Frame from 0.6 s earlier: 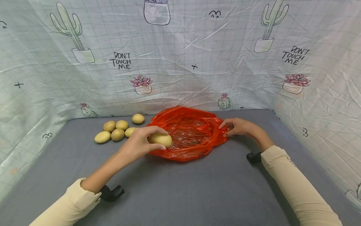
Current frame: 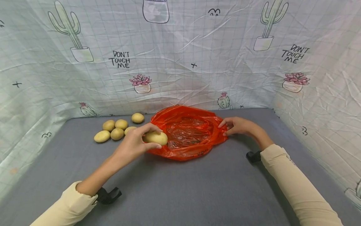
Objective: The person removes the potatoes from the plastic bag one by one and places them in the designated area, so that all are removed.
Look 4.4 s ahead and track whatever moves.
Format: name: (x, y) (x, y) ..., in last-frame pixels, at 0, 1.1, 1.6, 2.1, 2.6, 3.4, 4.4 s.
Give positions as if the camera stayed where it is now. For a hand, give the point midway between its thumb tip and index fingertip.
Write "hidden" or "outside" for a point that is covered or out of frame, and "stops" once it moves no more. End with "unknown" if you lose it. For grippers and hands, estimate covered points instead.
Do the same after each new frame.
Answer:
oval yellow potato: (156, 138) (139, 140) (134, 140) (129, 140) (122, 142) (110, 142) (97, 145)
left hand: (159, 141) (142, 142) (136, 142) (131, 141) (125, 143) (112, 141) (97, 145)

